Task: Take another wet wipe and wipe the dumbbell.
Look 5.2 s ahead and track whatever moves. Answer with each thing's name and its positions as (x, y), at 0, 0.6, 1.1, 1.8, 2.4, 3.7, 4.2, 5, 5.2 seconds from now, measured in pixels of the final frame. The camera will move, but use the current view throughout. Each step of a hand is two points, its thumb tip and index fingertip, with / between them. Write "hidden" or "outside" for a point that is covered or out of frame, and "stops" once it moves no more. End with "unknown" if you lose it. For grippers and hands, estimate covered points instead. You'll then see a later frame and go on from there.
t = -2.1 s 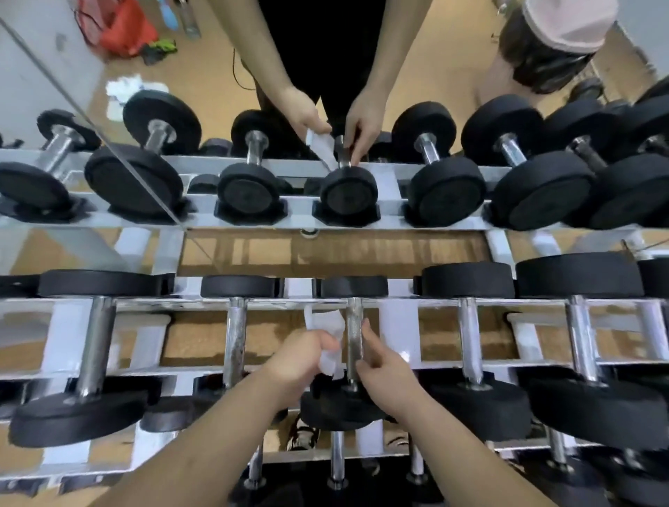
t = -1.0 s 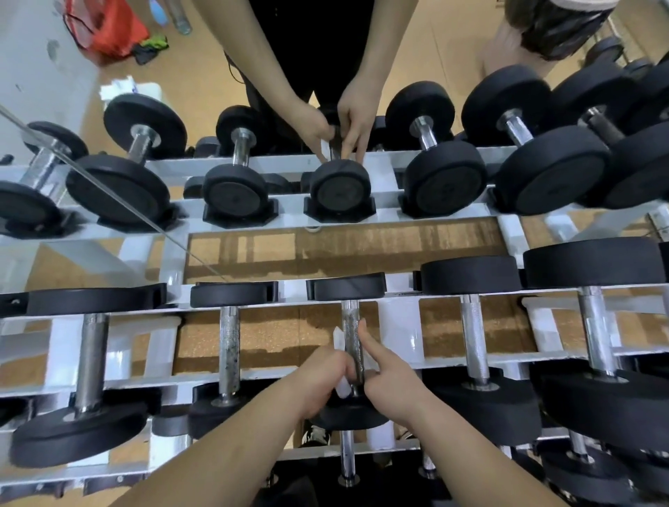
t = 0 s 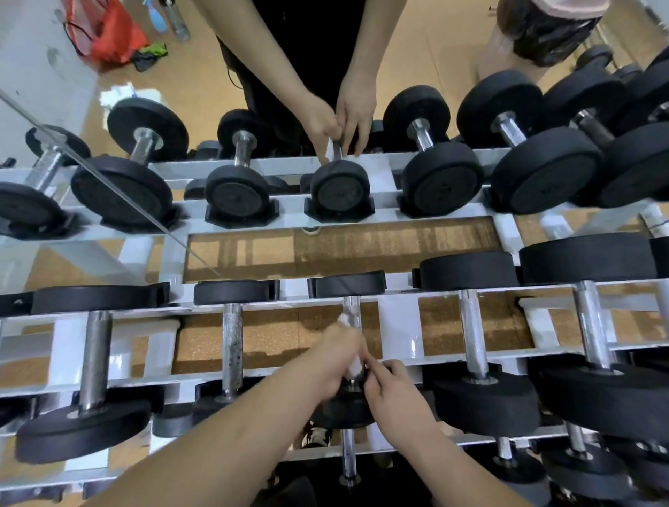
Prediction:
white wet wipe: (350, 347) (348, 326) (351, 355) (354, 325) (340, 358) (373, 325) (368, 349) (360, 341) (368, 346)
left hand: (365, 353)/(367, 344) (365, 349)/(352, 322) (372, 379)/(344, 338) (355, 330)/(356, 321) (328, 380)/(348, 346) (373, 373)/(337, 343) (365, 374)/(333, 338) (364, 378)/(327, 338) (376, 413)/(330, 346)
right hand: (369, 375)/(361, 353) (381, 379)/(378, 401) (382, 378)/(379, 400) (380, 376)/(373, 391) (394, 345)/(367, 365) (374, 297)/(369, 313) (361, 324)/(351, 344) (350, 342)/(345, 360) (359, 324)/(355, 342)

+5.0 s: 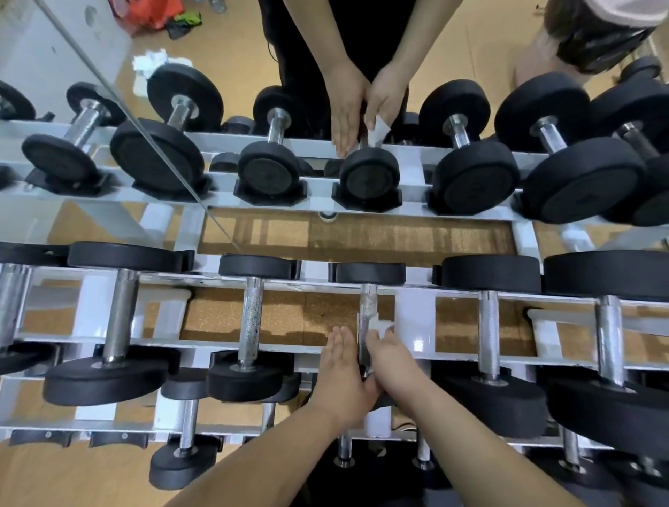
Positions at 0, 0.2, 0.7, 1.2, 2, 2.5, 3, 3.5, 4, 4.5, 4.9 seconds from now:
white wet wipe: (378, 329) (385, 336) (381, 341) (382, 338) (368, 355) (364, 365) (371, 324) (367, 310) (377, 309) (366, 313) (367, 338)
left hand: (377, 366)/(344, 323) (388, 401)/(346, 332) (379, 413)/(341, 335) (372, 417)/(333, 338) (342, 379)/(328, 324) (370, 359)/(359, 353) (372, 350)/(383, 347) (390, 336)/(391, 295) (391, 339)/(389, 299) (398, 356)/(393, 320) (376, 392)/(379, 352)
right hand: (369, 330)/(361, 346) (379, 314)/(372, 330) (378, 318)/(372, 329) (380, 320)/(378, 325) (364, 346)/(354, 354) (387, 343)/(364, 340) (391, 371)/(365, 342) (393, 366)/(374, 349) (392, 365)/(384, 383) (391, 370)/(378, 375) (394, 365)/(381, 377)

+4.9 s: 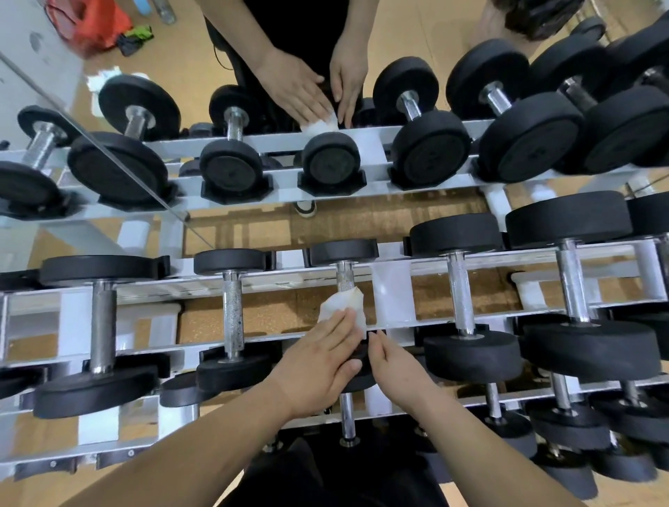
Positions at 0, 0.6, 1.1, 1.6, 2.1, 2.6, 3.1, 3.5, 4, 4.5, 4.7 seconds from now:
white wet wipe: (344, 310) (355, 309) (342, 306) (348, 302) (353, 296) (345, 300) (353, 300) (338, 298) (370, 343) (439, 373) (455, 374)
left hand: (357, 359)/(358, 323) (360, 341)/(359, 310) (329, 287)/(328, 286) (365, 330)/(364, 303) (370, 326)/(359, 292) (373, 324)/(359, 290) (372, 340)/(355, 303) (375, 319)/(348, 286) (378, 361)/(373, 372) (445, 358)/(443, 350) (430, 338)/(448, 342)
right hand: (373, 332)/(363, 346) (373, 334)/(364, 353) (357, 317)/(361, 322) (359, 337)/(360, 322) (378, 333)/(366, 328) (376, 335)/(366, 331) (377, 343)/(374, 327) (390, 361)/(371, 345) (420, 391)/(402, 379) (459, 355)/(437, 353) (477, 354)/(452, 350)

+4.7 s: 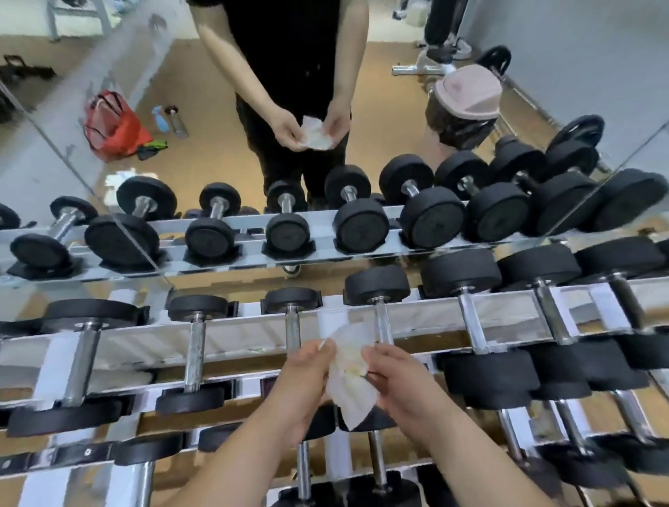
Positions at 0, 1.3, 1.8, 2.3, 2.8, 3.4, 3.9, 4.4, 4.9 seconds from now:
white wet wipe: (351, 371) (429, 351) (366, 319) (373, 319) (379, 317) (379, 316) (386, 328) (380, 327) (374, 328)
left hand: (331, 342)/(348, 348) (400, 323)/(425, 326) (355, 296)/(356, 299) (382, 317)/(388, 314) (390, 313)/(394, 314) (386, 315)/(387, 310) (394, 326)/(398, 333) (391, 321)/(396, 329) (391, 320)/(392, 333)
right hand: (363, 353)/(352, 355) (413, 307)/(401, 332) (405, 330)/(403, 324) (392, 358)/(386, 317) (392, 358)/(385, 319) (398, 352)/(385, 319) (402, 352)/(385, 319) stops

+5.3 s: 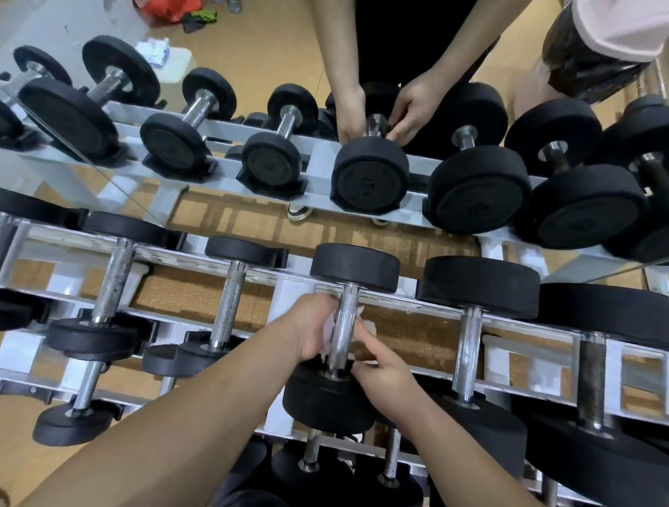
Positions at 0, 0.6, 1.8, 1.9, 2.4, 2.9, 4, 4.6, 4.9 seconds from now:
white wet wipe: (337, 330) (333, 315) (338, 290) (343, 322) (335, 319) (346, 360) (354, 308) (367, 308) (360, 351)
left hand: (340, 303)/(352, 308) (337, 302)/(353, 304) (344, 299)/(353, 297) (342, 328)/(350, 331) (344, 340)/(348, 320) (328, 344)/(339, 340) (327, 363)/(323, 338) (324, 352)/(319, 327) (321, 352)/(320, 325)
right hand: (356, 364)/(350, 316) (356, 369)/(355, 343) (362, 378)/(356, 349) (364, 379)/(354, 356) (361, 377)/(350, 363) (390, 325)/(342, 347) (362, 300)/(352, 300) (364, 304)/(356, 300) (366, 361)/(361, 371)

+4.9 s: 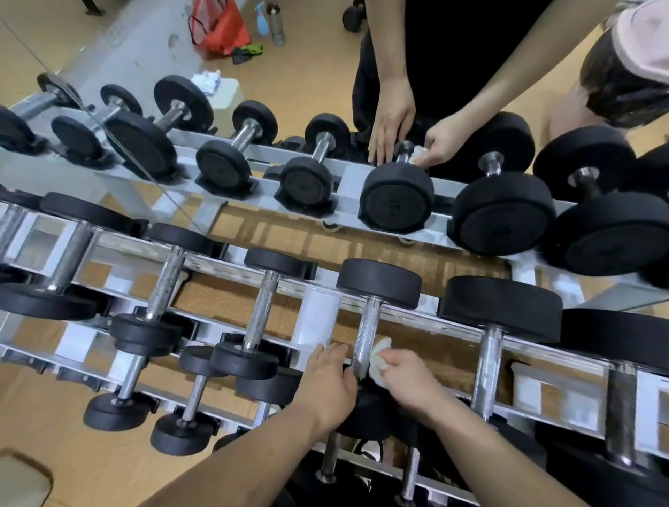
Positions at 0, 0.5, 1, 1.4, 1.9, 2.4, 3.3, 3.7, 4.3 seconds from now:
white wet wipe: (379, 362) (374, 327) (373, 333) (382, 336) (381, 321) (378, 360) (328, 290) (376, 326) (381, 326)
left hand: (343, 359)/(342, 334) (345, 359)/(342, 333) (346, 366)/(341, 346) (343, 368)/(343, 357) (342, 368)/(343, 352) (362, 381)/(373, 334) (332, 296)/(333, 300) (380, 354)/(371, 315) (394, 350)/(385, 307)
right hand: (384, 371)/(380, 381) (370, 334)/(365, 325) (382, 350)/(368, 337) (382, 349)/(364, 328) (372, 336)/(376, 307) (393, 375)/(374, 363) (395, 338)/(392, 339) (383, 353)/(369, 352) (407, 349)/(381, 353)

